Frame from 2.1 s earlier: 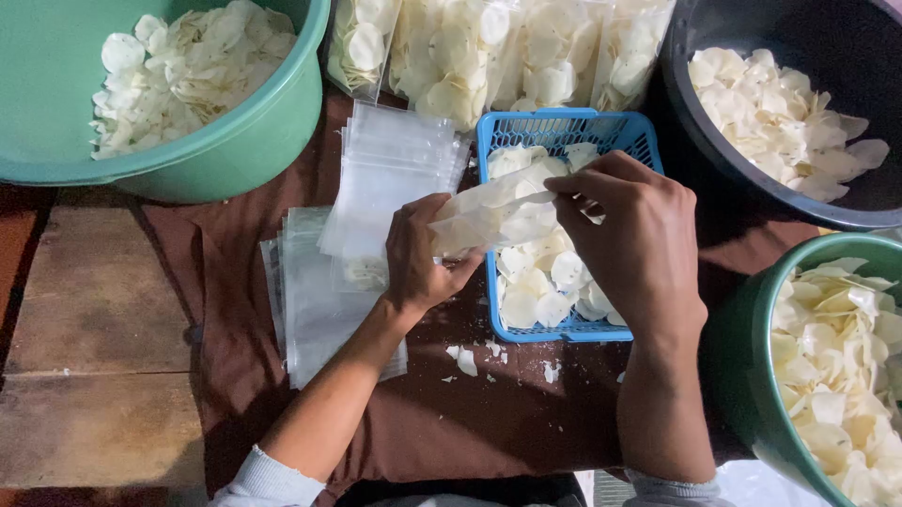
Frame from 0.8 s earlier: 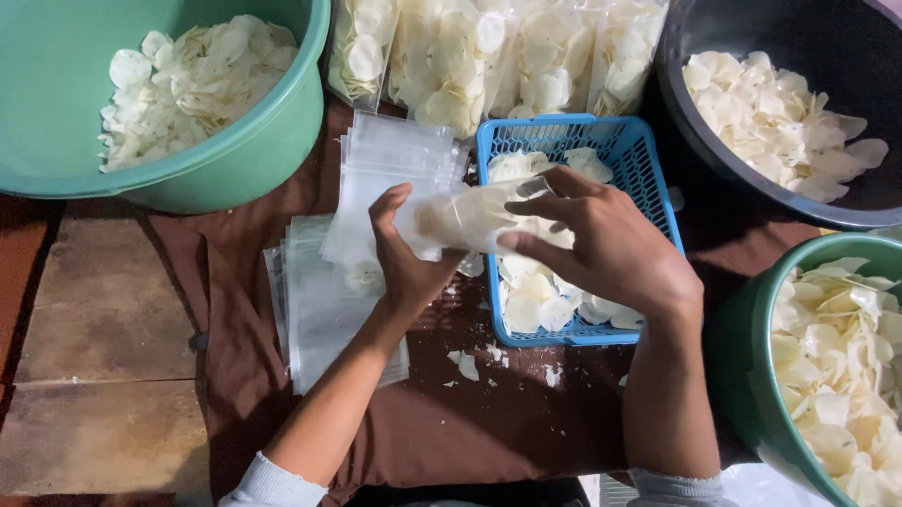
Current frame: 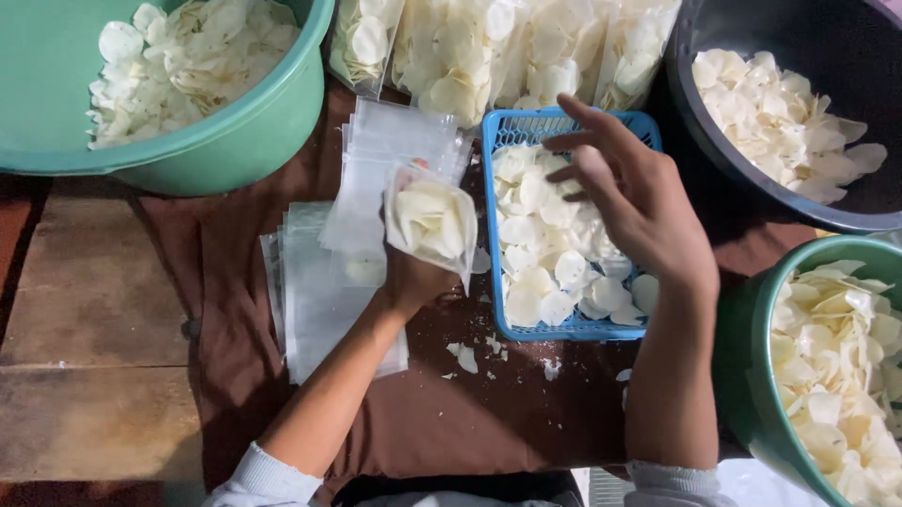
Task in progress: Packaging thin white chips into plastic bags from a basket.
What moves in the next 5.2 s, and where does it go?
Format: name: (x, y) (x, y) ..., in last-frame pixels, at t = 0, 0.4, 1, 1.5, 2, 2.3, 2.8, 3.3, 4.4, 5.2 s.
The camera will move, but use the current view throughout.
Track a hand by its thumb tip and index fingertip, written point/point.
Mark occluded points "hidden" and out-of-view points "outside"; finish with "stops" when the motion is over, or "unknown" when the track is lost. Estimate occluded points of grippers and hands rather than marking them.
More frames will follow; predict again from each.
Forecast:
clear plastic bag of chips: (430, 225) (451, 205) (469, 212) (470, 212) (481, 225) (488, 227) (484, 218) (486, 221) (481, 218) (480, 199)
thin white chip: hidden hidden hidden (556, 122) (497, 197) (510, 207) (474, 205) (482, 211) hidden hidden
left hand: (469, 233)/(410, 180) (480, 247)/(424, 178) (482, 250)/(438, 181) (486, 251)/(435, 183) (487, 250)/(439, 194) (493, 247)/(445, 192) (481, 247)/(440, 186) (489, 248)/(443, 191) (476, 243)/(443, 187) (482, 235)/(440, 171)
right hand: (578, 156)/(567, 100) (536, 206)/(529, 182) (556, 197)/(575, 209) (571, 149)/(569, 159) (537, 203)/(531, 192) (545, 212)/(538, 200) (527, 202)/(541, 179) (533, 206)/(525, 187) (521, 202)/(504, 198) (519, 234)/(522, 210)

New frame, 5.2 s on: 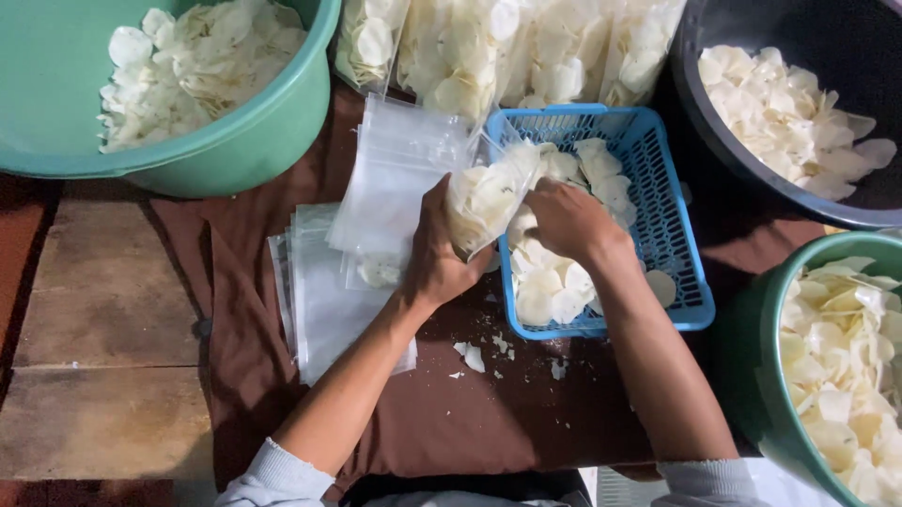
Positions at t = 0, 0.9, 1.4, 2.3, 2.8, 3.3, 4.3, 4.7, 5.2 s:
clear plastic bag of chips: (488, 197) (483, 199) (494, 203) (512, 220) (523, 237) (478, 193) (488, 196) (489, 195) (498, 202)
thin white chip: hidden hidden (609, 130) (545, 185) hidden hidden hidden hidden hidden
left hand: (490, 233)/(449, 169) (489, 232)/(457, 173) (495, 245)/(473, 186) (496, 252)/(472, 198) (486, 259)/(484, 205) (489, 238)/(448, 180) (495, 244)/(460, 180) (495, 244)/(461, 180) (499, 250)/(469, 183)
right hand: (526, 234)/(528, 210) (549, 231)/(557, 231) (595, 161)/(588, 139) (563, 195)/(558, 185) (555, 198)/(554, 210) (590, 158)/(574, 128) (544, 223)/(563, 231) (540, 260)/(548, 251) (556, 215)/(550, 207)

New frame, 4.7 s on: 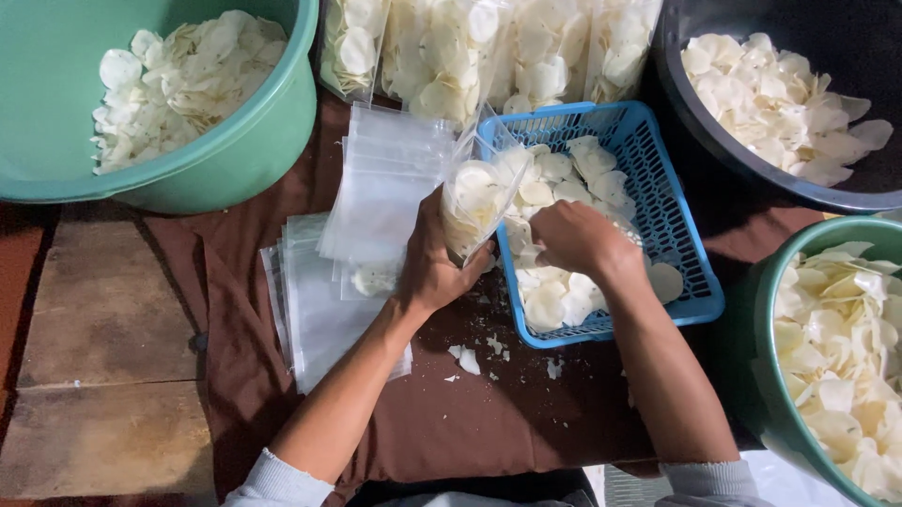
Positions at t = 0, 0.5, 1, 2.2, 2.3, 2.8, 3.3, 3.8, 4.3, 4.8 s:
clear plastic bag of chips: (481, 194) (489, 201) (504, 211) (508, 224) (508, 225) (504, 233) (486, 191) (461, 193) (481, 189) (486, 190)
thin white chip: hidden (547, 204) (555, 192) (521, 189) (512, 193) (518, 221) hidden hidden hidden hidden
left hand: (489, 243)/(452, 180) (493, 249)/(459, 183) (488, 254)/(463, 197) (496, 258)/(469, 200) (495, 258)/(470, 203) (497, 259)/(473, 202) (484, 243)/(449, 182) stops
right hand: (538, 256)/(546, 247) (550, 211)/(544, 203) (574, 200)/(578, 172) (549, 199)/(549, 194) (539, 202)/(540, 197) (539, 216)/(530, 211) (569, 198)/(533, 174) (596, 182)/(586, 131) (557, 307)/(579, 292) (591, 244)/(571, 230)

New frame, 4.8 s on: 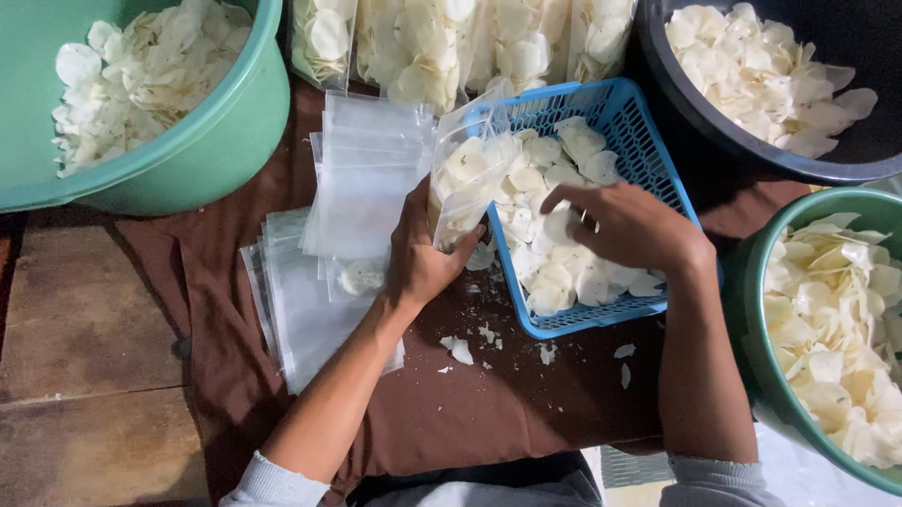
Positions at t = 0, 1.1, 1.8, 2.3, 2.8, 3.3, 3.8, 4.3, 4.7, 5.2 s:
clear plastic bag of chips: (467, 176) (471, 172) (471, 170) (498, 196) (504, 202) (501, 197) (502, 202) (496, 205) (460, 182) (399, 161)
thin white chip: hidden hidden hidden (577, 210) (562, 172) (557, 160) (534, 179) hidden hidden hidden
left hand: (483, 226)/(433, 171) (480, 227)/(435, 171) (478, 227)/(435, 169) (481, 229)/(441, 184) (466, 229)/(442, 190) (465, 228)/(441, 188) (468, 230)/(448, 188) (467, 232)/(445, 186) (474, 231)/(425, 175) (452, 213)/(400, 173)
right hand: (574, 229)/(555, 214) (562, 258)/(577, 262) (564, 254)/(553, 226) (571, 226)/(582, 192) (569, 177)/(591, 164) (562, 174)/(595, 152) (558, 179)/(553, 184) (549, 194)/(544, 200) (564, 152)/(541, 113) (532, 355)/(524, 310)

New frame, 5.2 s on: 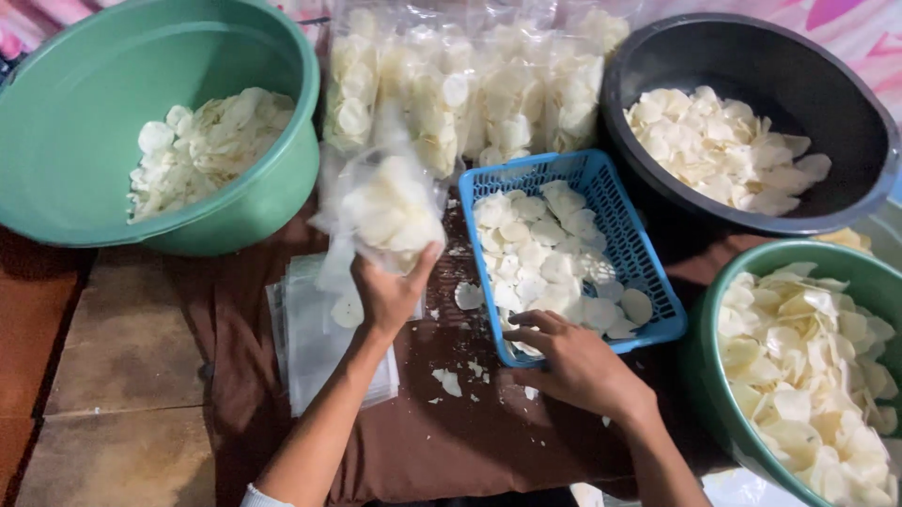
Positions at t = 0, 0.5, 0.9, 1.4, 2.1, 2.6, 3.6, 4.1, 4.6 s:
clear plastic bag of chips: (390, 204) (415, 150) (474, 136) (510, 132) stops
clear zip plastic bag: (372, 222) (372, 222) (372, 222) (372, 222) (333, 306) (358, 337) (389, 325) (412, 251) (511, 249)
blue plastic basket: (564, 256) (567, 308) (562, 309) (562, 299) (577, 277) stops
left hand: (439, 247)/(398, 213) (446, 200)/(422, 187) (481, 190)/(458, 151) (449, 168)/(412, 125) (290, 299)/(288, 291) (346, 344)/(273, 345) (415, 298)/(363, 310) (464, 289)/(455, 273) (544, 306)/(554, 306)
right hand: (511, 377)/(507, 336) (491, 437)/(491, 396) (482, 436)/(488, 394) (480, 425)/(489, 383) (416, 308)/(415, 280) (347, 315)/(336, 300) (436, 311)/(398, 308) (498, 270)/(489, 251) (568, 312)/(546, 279)

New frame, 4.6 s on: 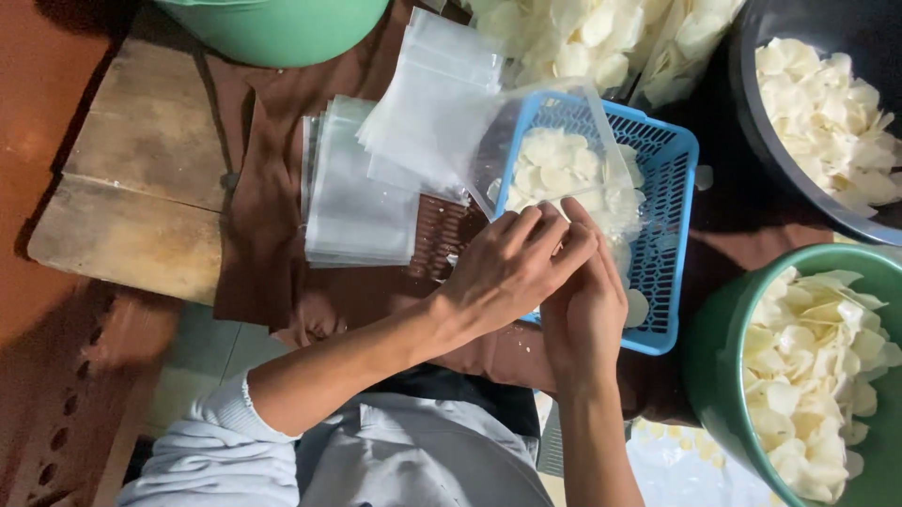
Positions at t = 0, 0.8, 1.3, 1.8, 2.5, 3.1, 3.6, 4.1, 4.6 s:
clear zip plastic bag: (552, 158) (584, 191) (596, 212) (581, 215) (521, 120) (502, 129) (500, 122) (506, 110) (503, 112)
thin white chip: hidden hidden hidden hidden (621, 166) (614, 165) (613, 152) (604, 152) (599, 145)
left hand: (565, 226)/(574, 230) (581, 289)/(571, 295) (594, 326)/(593, 330) (555, 196)/(597, 161) (514, 193)/(507, 82) (501, 202)/(476, 104) (504, 188)/(476, 90) (504, 194)/(486, 82) (505, 193)/(482, 85)
right hand: (584, 242)/(572, 204) (580, 181)/(603, 140) (578, 155)/(592, 127) (521, 195)/(519, 162) (620, 197)/(639, 177) (608, 185)/(620, 170) (606, 164)/(628, 147) (600, 159)/(613, 150) (614, 150)/(612, 144)

